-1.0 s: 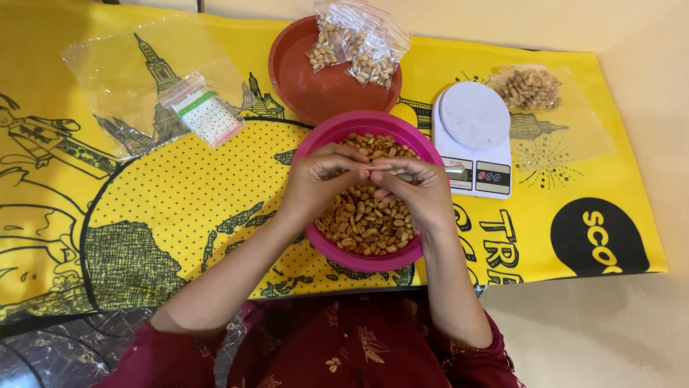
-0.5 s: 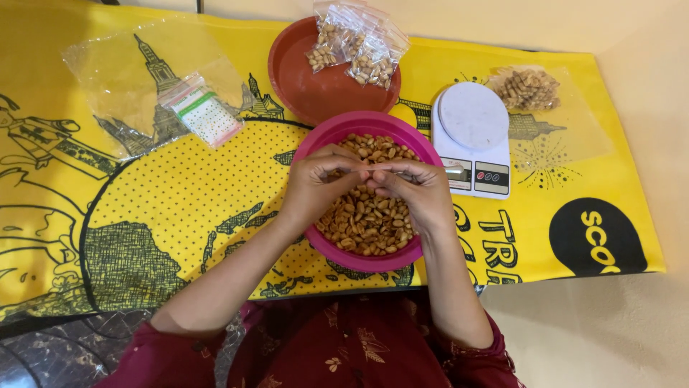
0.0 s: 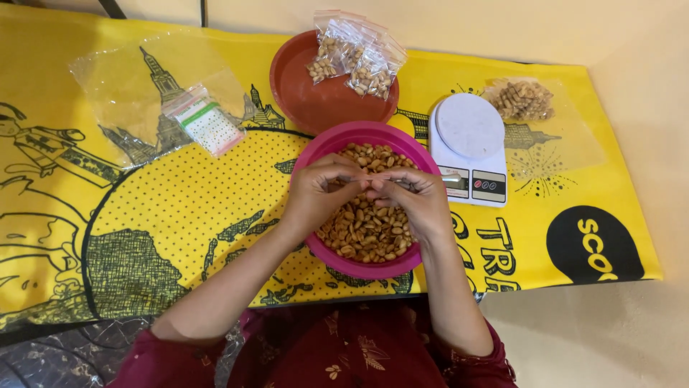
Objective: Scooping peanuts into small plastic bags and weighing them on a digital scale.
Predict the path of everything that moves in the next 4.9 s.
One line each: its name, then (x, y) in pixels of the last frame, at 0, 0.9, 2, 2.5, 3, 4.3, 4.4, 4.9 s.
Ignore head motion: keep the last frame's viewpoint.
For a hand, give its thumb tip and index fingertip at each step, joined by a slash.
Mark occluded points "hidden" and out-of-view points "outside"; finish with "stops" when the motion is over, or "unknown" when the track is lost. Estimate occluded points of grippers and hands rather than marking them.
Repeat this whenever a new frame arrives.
small clear zip bag of peanuts: (369, 183) (368, 184) (372, 190) (382, 181) (484, 141) (481, 124) (481, 124) (473, 140)
left hand: (361, 180)/(366, 174) (363, 180)/(363, 170) (355, 178)/(361, 178) (350, 164)/(350, 164) (300, 125)/(303, 126) (282, 95)/(280, 116) (266, 86)/(266, 108) (239, 112)/(242, 126)
right hand: (374, 181)/(375, 176) (372, 185)/(369, 175) (377, 185)/(380, 183) (402, 176)/(402, 174) (505, 139)/(504, 139) (581, 151)/(568, 149) (578, 142)/(560, 141) (518, 141)/(500, 137)

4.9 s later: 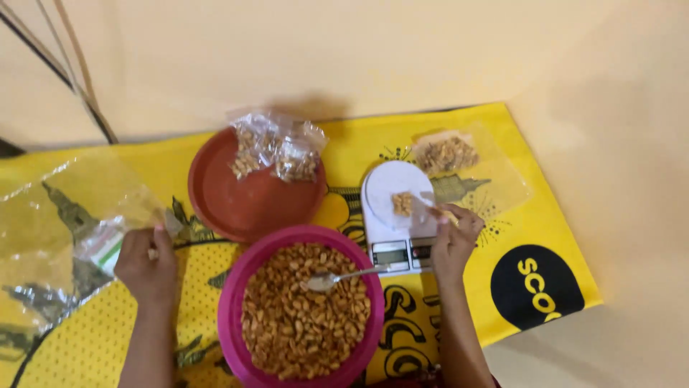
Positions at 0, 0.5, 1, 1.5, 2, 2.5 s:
small clear zip bag of peanuts: (406, 206) (412, 188) (410, 183) (410, 171) stops
left hand: (155, 228)/(161, 239) (163, 206)/(176, 221) (161, 194)/(178, 215) (157, 185)/(176, 206) stops
right hand: (443, 216)/(429, 207) (428, 185)/(415, 182) (436, 180)/(418, 173) (446, 187)/(423, 182) (434, 190)/(427, 183) (431, 190)/(416, 179)

